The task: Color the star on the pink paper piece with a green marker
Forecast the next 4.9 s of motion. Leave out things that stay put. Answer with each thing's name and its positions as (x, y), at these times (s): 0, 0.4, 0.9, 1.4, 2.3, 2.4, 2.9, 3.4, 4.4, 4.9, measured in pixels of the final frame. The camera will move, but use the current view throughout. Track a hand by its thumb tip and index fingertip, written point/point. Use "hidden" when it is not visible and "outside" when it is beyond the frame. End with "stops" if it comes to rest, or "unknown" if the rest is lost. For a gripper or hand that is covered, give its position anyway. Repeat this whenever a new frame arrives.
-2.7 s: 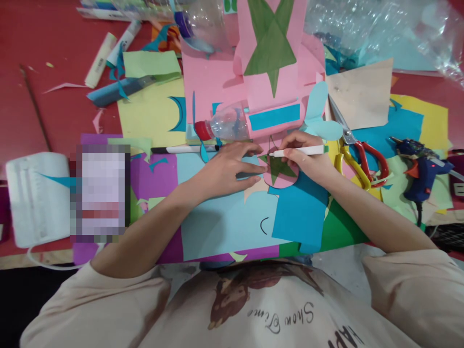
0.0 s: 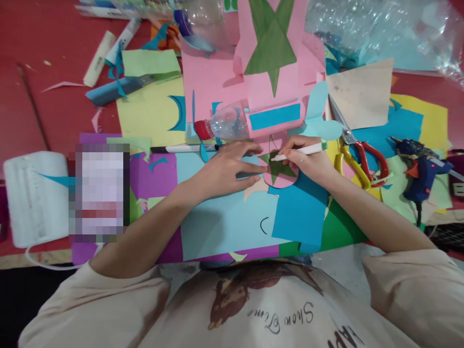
right hand: (284, 153)/(286, 159) (285, 151)/(286, 156) (286, 150)/(287, 155) (284, 150)/(284, 155) (287, 139)/(287, 142) (288, 139)/(287, 143) (284, 143)/(284, 145) (282, 146)/(286, 150) (282, 147)/(286, 152) (287, 138)/(289, 144)

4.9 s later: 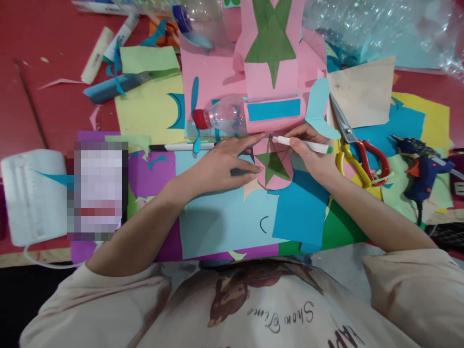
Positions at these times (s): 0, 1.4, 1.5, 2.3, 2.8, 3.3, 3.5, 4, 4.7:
right hand: (287, 137)/(289, 142) (284, 146)/(289, 153) (284, 144)/(288, 150) (287, 136)/(288, 142) (283, 143)/(288, 149) (283, 145)/(289, 151) (285, 142)/(288, 148) (285, 139)/(288, 144) (286, 145)/(290, 152)

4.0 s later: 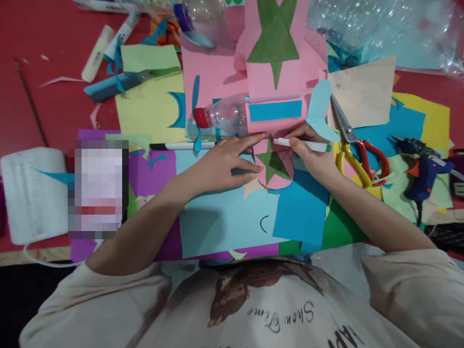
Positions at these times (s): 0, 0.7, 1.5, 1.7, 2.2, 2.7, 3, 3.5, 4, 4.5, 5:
right hand: (286, 138)/(289, 143) (286, 145)/(290, 151) (286, 142)/(291, 151) (288, 139)/(290, 145) (290, 145)/(293, 151) (290, 144)/(294, 151) (291, 142)/(292, 147) (292, 140)/(293, 149) (296, 132)/(283, 149) (283, 138)/(290, 153) (277, 143)/(285, 155)

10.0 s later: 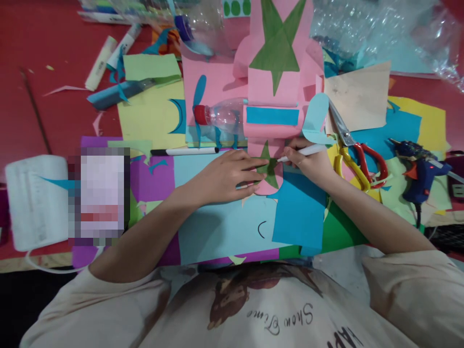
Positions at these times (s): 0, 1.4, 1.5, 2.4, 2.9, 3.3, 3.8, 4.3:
right hand: (282, 150)/(290, 160) (285, 146)/(295, 159) (285, 147)/(296, 160) (286, 149)/(293, 160) (286, 147)/(296, 159) (291, 148)/(294, 158) stops

